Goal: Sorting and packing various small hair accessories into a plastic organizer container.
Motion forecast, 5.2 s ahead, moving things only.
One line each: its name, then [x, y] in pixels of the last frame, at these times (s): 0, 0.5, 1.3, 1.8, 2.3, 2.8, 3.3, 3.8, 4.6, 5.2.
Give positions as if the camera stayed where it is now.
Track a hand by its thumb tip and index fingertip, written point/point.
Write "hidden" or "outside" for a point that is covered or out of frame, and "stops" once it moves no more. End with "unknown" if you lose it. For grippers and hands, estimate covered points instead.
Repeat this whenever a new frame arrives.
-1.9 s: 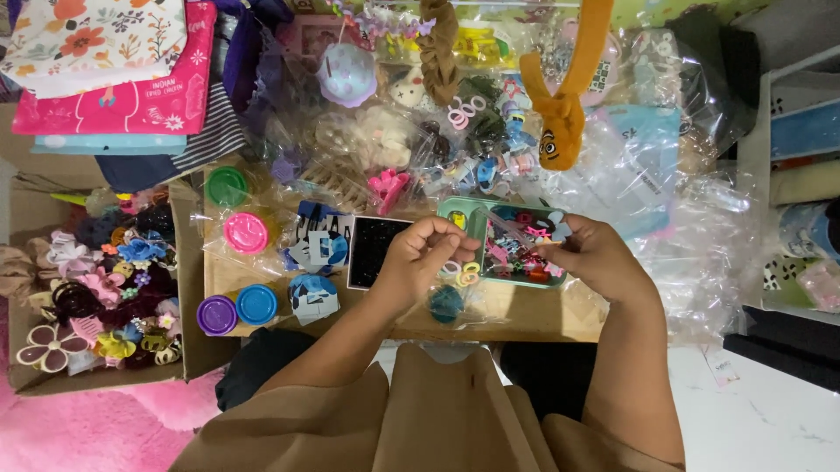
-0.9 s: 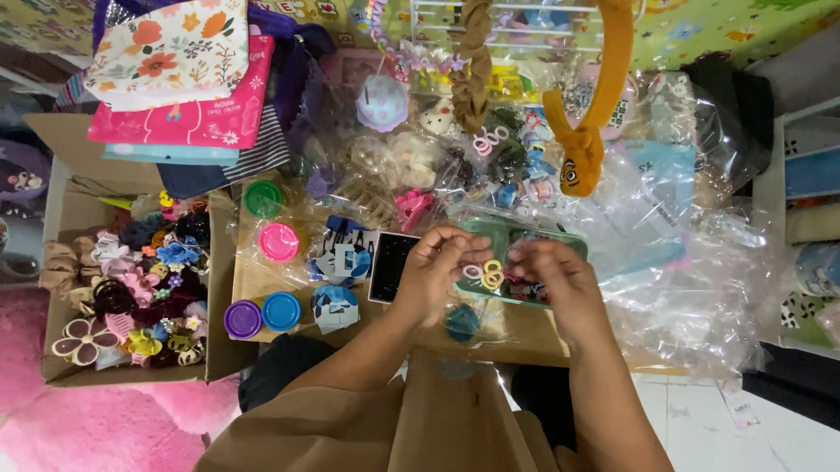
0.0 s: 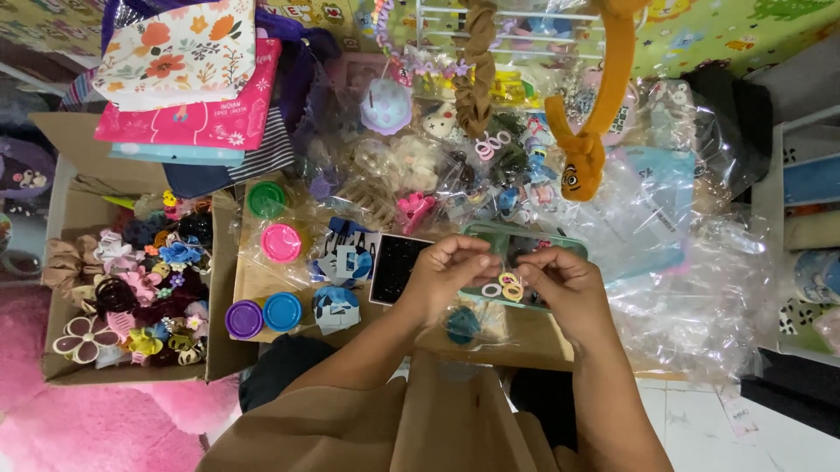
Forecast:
clear plastic bag with small hair ties: [504, 277] [499, 274] [497, 277] [502, 281] [471, 252] [449, 239] [459, 244] [452, 237] [449, 234] [461, 242]
pink and yellow hair clip: hidden hidden hidden hidden hidden hidden hidden hidden [540, 252] [572, 245]
left hand: [488, 258]/[489, 248] [494, 269]/[492, 247] [476, 249]/[485, 243] [491, 262]/[496, 257] [455, 229]/[462, 223] [428, 215]/[434, 210] [438, 222]/[446, 217] [431, 214]/[437, 209] [426, 213]/[432, 207] [440, 219]/[445, 214]
right hand: [519, 268]/[522, 264] [504, 277]/[514, 268] [515, 264]/[515, 255] [536, 252]/[535, 253] [549, 238]/[547, 228] [526, 275]/[541, 250] [504, 288]/[533, 250] [503, 284]/[529, 255] [527, 278]/[540, 251] [566, 265]/[575, 243]

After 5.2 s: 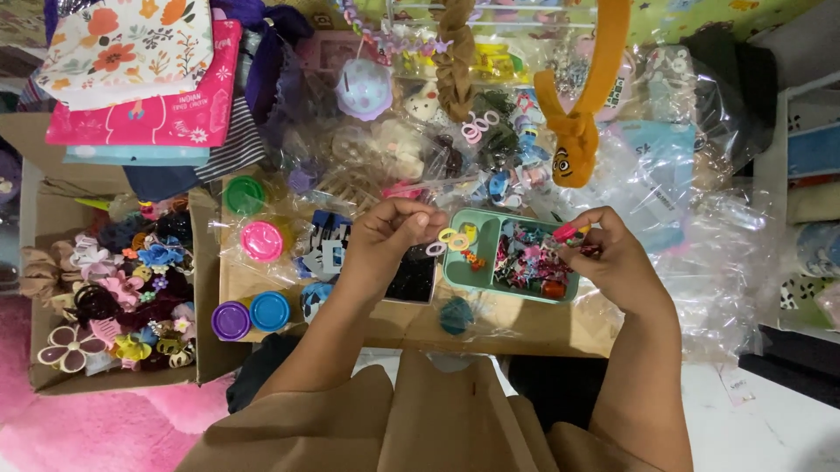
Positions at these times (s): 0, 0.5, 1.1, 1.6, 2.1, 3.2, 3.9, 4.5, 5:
clear plastic bag with small hair ties: [450, 236] [459, 243] [463, 247] [469, 251] stops
pink and yellow hair clip: [568, 232] [541, 232] [526, 237] hidden hidden hidden hidden hidden hidden
left hand: [427, 214]/[433, 207] [438, 221]/[446, 216] [445, 224]/[451, 219] [450, 228]/[455, 221] [451, 230]/[458, 225] [458, 233]/[463, 228] stops
right hand: [563, 253]/[571, 229] [535, 257]/[543, 230] [547, 257]/[537, 245] [526, 266]/[545, 241] [513, 264]/[546, 249] [505, 309]/[514, 273] [547, 253]/[547, 249] [537, 248]/[541, 261] [550, 258]/[549, 266]

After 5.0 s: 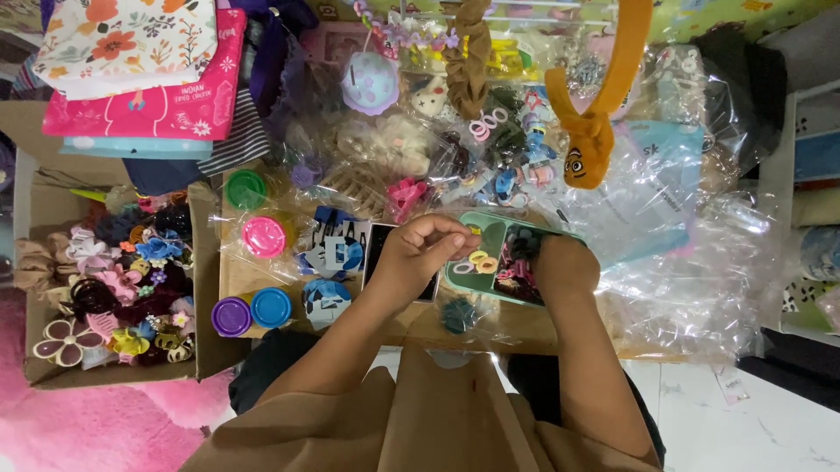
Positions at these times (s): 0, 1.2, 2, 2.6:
right hand: [554, 259]/[552, 266] [562, 263]/[559, 270] [554, 269]/[554, 278] [552, 248]/[551, 249]

